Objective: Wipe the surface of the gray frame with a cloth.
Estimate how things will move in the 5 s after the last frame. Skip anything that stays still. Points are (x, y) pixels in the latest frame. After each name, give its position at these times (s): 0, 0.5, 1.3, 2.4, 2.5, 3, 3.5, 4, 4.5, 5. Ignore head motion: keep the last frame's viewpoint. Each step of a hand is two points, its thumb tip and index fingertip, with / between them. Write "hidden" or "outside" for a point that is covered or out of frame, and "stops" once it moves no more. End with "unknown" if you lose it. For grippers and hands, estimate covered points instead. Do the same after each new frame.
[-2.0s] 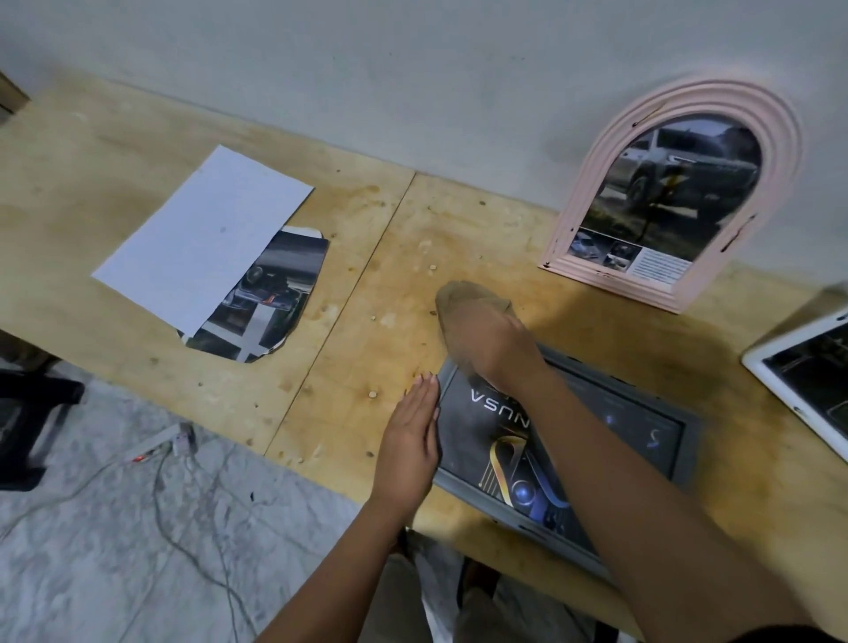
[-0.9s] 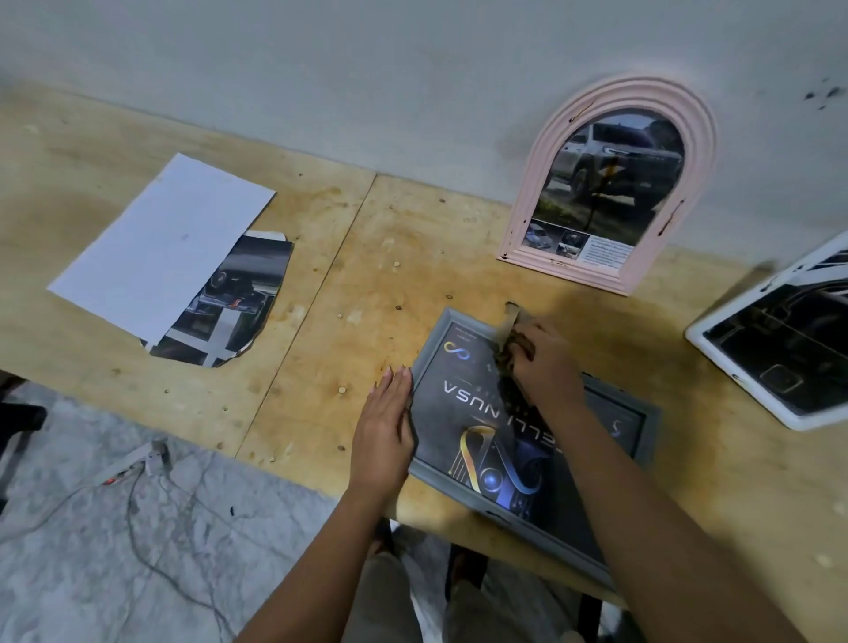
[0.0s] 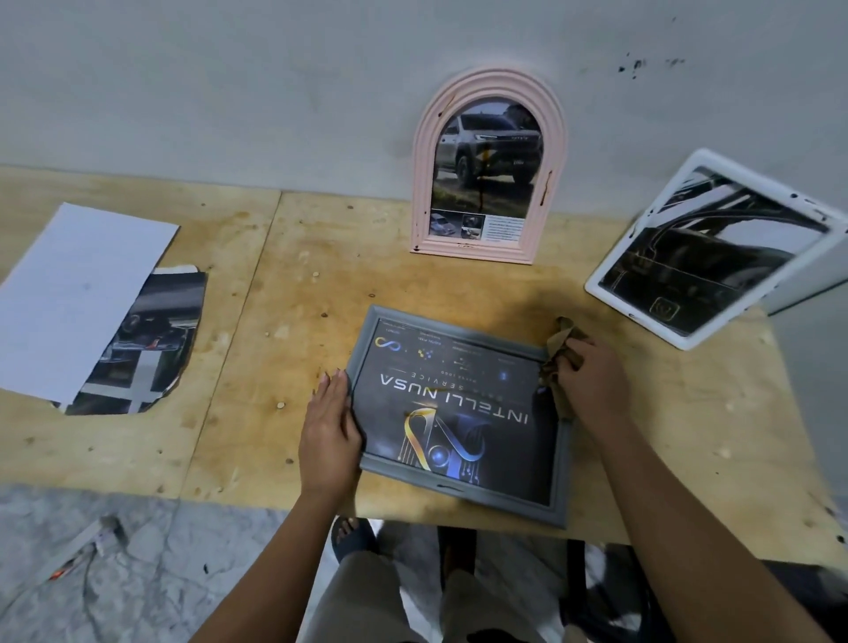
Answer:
brown cloth: (560, 358) (578, 424) (580, 417) (383, 423) (379, 438) (565, 397) (477, 370) (414, 369) (496, 426) (612, 398)
gray picture frame: (458, 411) (458, 411) (441, 396) stops
left hand: (345, 409)/(343, 373) (345, 409)/(343, 375) (351, 382)/(342, 387) (354, 383)/(341, 379) (354, 384)/(341, 381) (355, 364)/(347, 335) (346, 371)/(346, 336) stops
right hand: (567, 358)/(565, 342) (566, 432)/(580, 413) (559, 447)/(582, 428) (356, 480)/(351, 449) (388, 468)/(386, 444) (570, 404)/(565, 403) (440, 373)/(449, 346) (387, 391)/(383, 388) (492, 431)/(481, 431) (631, 414)/(618, 405)

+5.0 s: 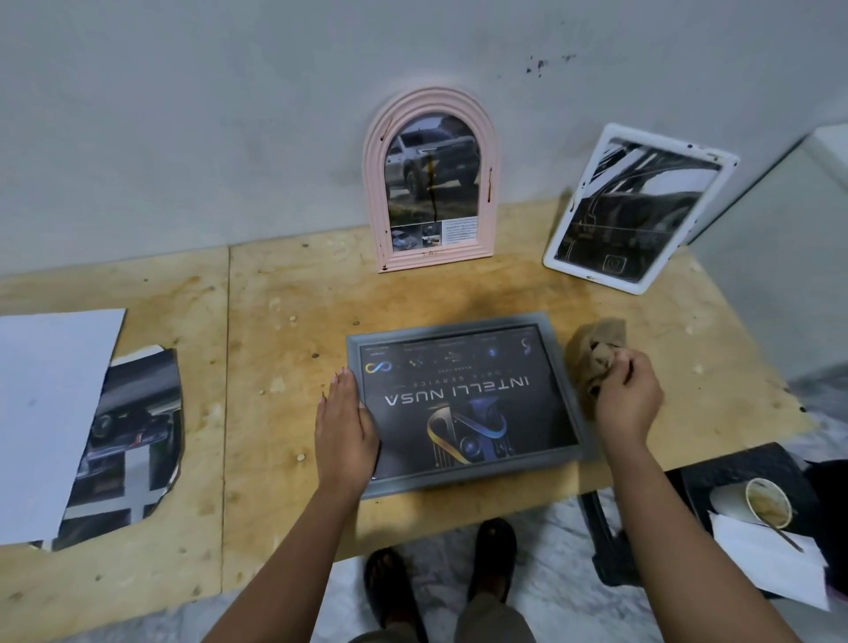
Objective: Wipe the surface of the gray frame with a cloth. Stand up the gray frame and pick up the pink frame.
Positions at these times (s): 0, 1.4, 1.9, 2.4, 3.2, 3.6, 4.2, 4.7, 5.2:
gray picture frame: (464, 400) (451, 424) (346, 260) (130, 196) (210, 210) (225, 216) (228, 212) stops
left hand: (360, 404)/(345, 371) (396, 344)/(397, 349) (153, 230)/(144, 240) outside (19, 172)/(73, 181) (60, 182)/(100, 190) (69, 189)/(114, 199) (140, 125)/(150, 120) (365, 100)/(377, 114)
right hand: (624, 358)/(609, 354) (539, 407)/(545, 397) (351, 167)/(348, 153) (57, 134)/(42, 112) (322, 178)/(342, 164) (341, 202)/(334, 194) (337, 206)/(346, 167) (428, 181)/(435, 161) (486, 198)/(480, 191)

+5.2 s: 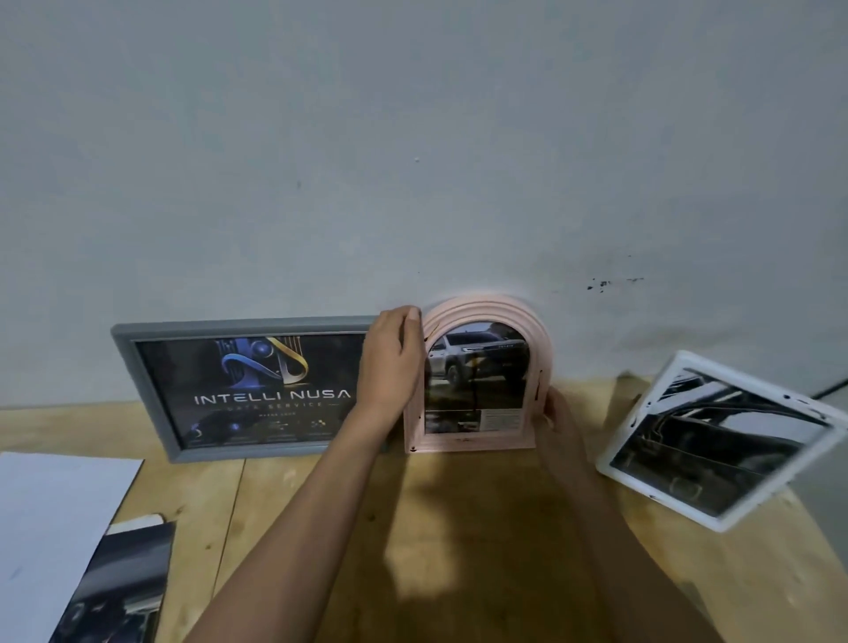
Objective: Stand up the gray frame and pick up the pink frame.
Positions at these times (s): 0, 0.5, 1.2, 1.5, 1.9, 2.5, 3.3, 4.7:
pink arched frame: (478, 377) (504, 406) (478, 625) (467, 627) stops
arched truck print with ADVANCED page on reverse: (477, 378) (501, 410) hidden hidden hidden hidden hidden hidden
left hand: (414, 311)/(425, 317) (428, 336)/(437, 342) (376, 541)/(387, 526) (381, 552)/(384, 533) (348, 579)/(349, 557) outside outside outside
right hand: (534, 400)/(528, 386) (570, 451)/(567, 441) outside outside outside outside/(357, 617) (374, 626)/(331, 602) (356, 607)/(331, 596)

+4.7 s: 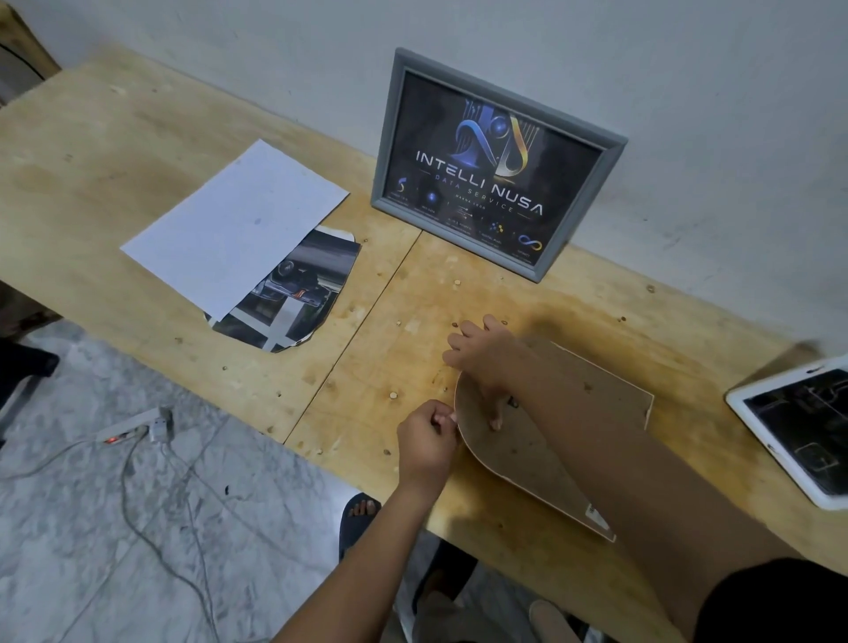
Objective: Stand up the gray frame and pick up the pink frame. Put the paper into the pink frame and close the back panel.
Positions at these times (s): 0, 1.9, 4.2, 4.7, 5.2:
pink arched frame: (553, 431) (506, 438) hidden (500, 433) (498, 432)
brown arched back panel: (553, 431) (647, 359) (637, 362) stops
arched truck print with ADVANCED page on reverse: hidden (504, 435) hidden (228, 236) (228, 236)
left hand: (445, 416)/(459, 423) (419, 413)/(420, 381) unknown
right hand: (477, 365)/(459, 350) (691, 424)/(692, 424) unknown

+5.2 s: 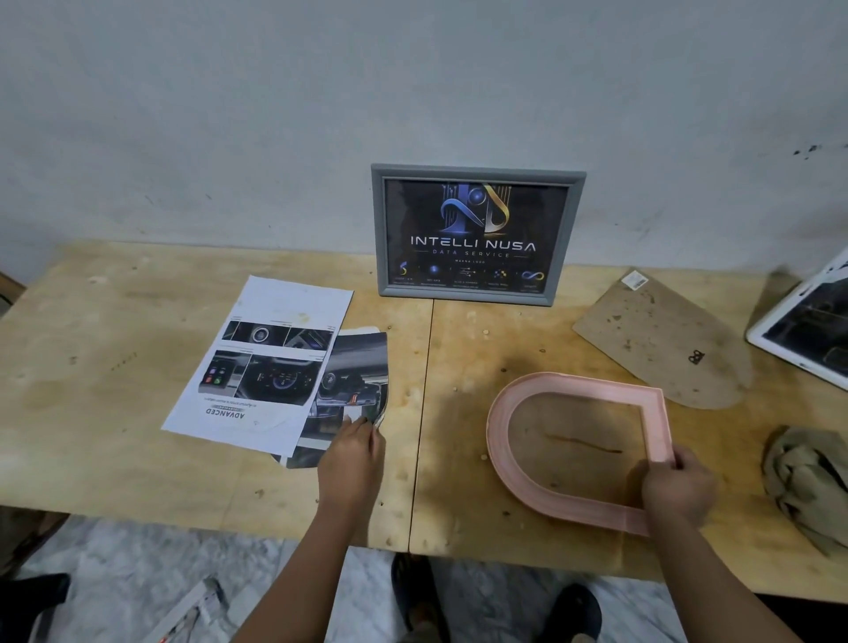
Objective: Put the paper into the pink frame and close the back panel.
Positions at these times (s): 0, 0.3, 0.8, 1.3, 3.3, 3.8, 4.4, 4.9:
pink arched frame: (580, 451) (579, 451) (580, 449) (580, 454) (589, 455) (586, 453) (586, 458) (581, 476)
brown arched back panel: (664, 339) (664, 339) (664, 339) (664, 339) (664, 339) (681, 329) (708, 314) (634, 350)
arched car interior print with white reverse: (342, 395) (346, 396) (344, 379) (555, 331) (600, 446) (603, 436) (607, 445) (577, 480)
left hand: (371, 441)/(374, 450) (371, 432)/(373, 431) (356, 382)/(355, 373) (497, 301)/(502, 289) (509, 417)/(508, 387) (514, 412)/(507, 384) (522, 415)/(503, 393) (488, 428)/(491, 411)
right hand: (661, 466)/(662, 447) (667, 465)/(663, 447) (670, 468)/(666, 444) (680, 468)/(659, 454) unknown

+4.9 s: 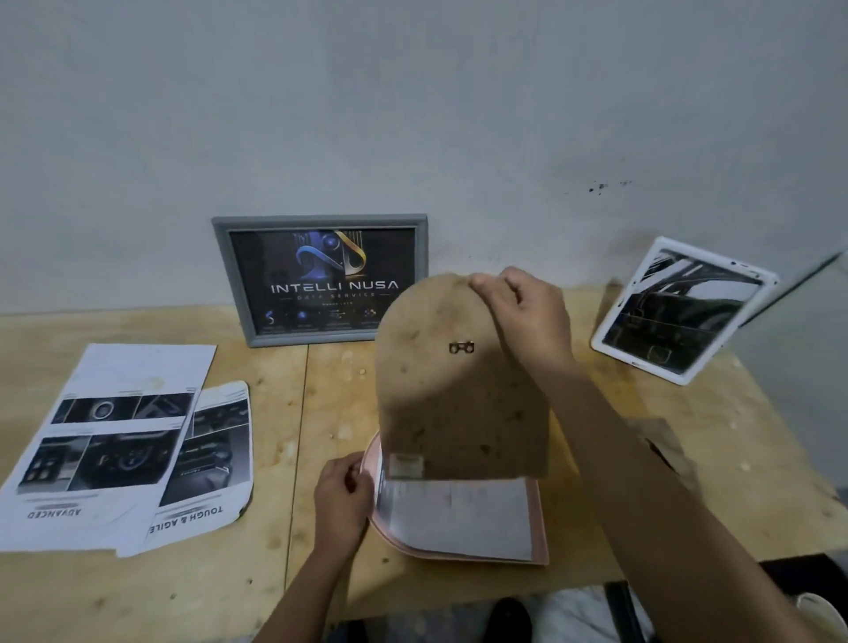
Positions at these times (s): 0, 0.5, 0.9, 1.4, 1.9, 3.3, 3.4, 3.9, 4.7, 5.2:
pink arched frame: (456, 504) (452, 506) (456, 499) (455, 492) (456, 486) (464, 477) (463, 477) (463, 484) stops
brown arched back panel: (461, 384) (458, 469) (451, 496) (456, 484) (456, 479) (464, 474) (463, 474) (463, 482) stops
left hand: (363, 473)/(366, 454) (388, 473)/(369, 453) (351, 471)/(367, 458) (378, 444)/(373, 438) (375, 456)/(371, 448) (386, 431)/(372, 413) (384, 433)/(372, 418) (390, 447)/(383, 420) (411, 460)/(401, 427) (412, 413)/(407, 410)
right hand: (479, 271)/(494, 307) (383, 377)/(431, 381) (378, 419)/(379, 406) (528, 445)/(540, 438) (509, 441)/(527, 424) (515, 437)/(536, 439) (518, 447)/(536, 457) (514, 459)/(528, 445) (481, 451)/(495, 432) (461, 411)/(471, 408)

